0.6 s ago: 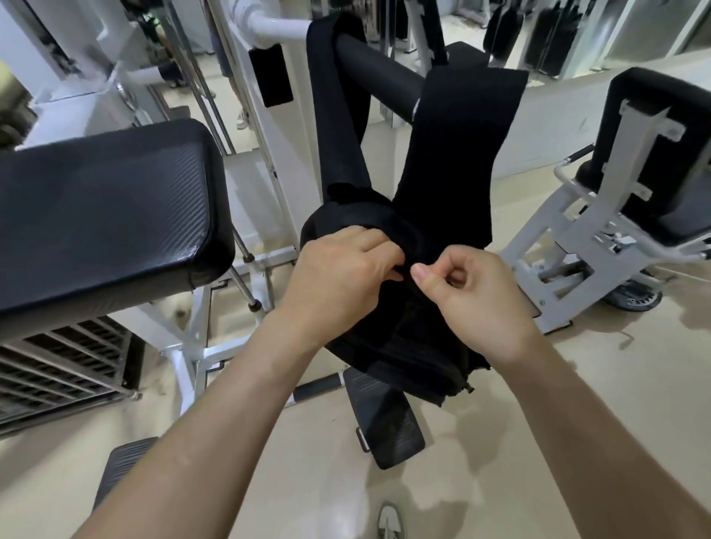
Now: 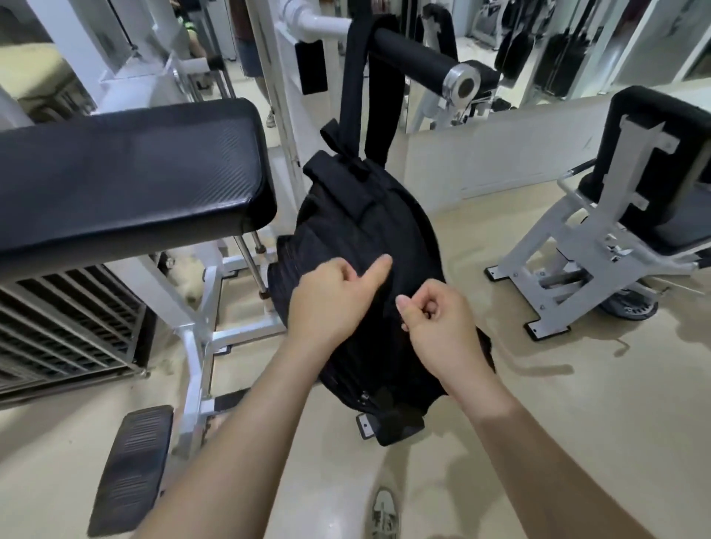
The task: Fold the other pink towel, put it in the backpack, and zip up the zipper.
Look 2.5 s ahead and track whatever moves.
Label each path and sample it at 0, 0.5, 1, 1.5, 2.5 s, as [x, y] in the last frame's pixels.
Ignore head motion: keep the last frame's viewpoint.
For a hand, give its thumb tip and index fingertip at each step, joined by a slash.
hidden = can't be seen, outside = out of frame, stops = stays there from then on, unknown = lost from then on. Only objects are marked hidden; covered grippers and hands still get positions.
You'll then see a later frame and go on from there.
black backpack: [372, 289] [418, 285] [436, 282] [451, 254] [444, 236]
left hand: [381, 253]/[352, 286] [395, 213]/[386, 246] [403, 259]/[389, 283] [416, 234]/[406, 176] [396, 90]/[391, 66]
right hand: [400, 294]/[417, 316] [481, 321]/[496, 344] [461, 248]/[465, 211] [458, 191]/[419, 149] [441, 94]/[456, 85]

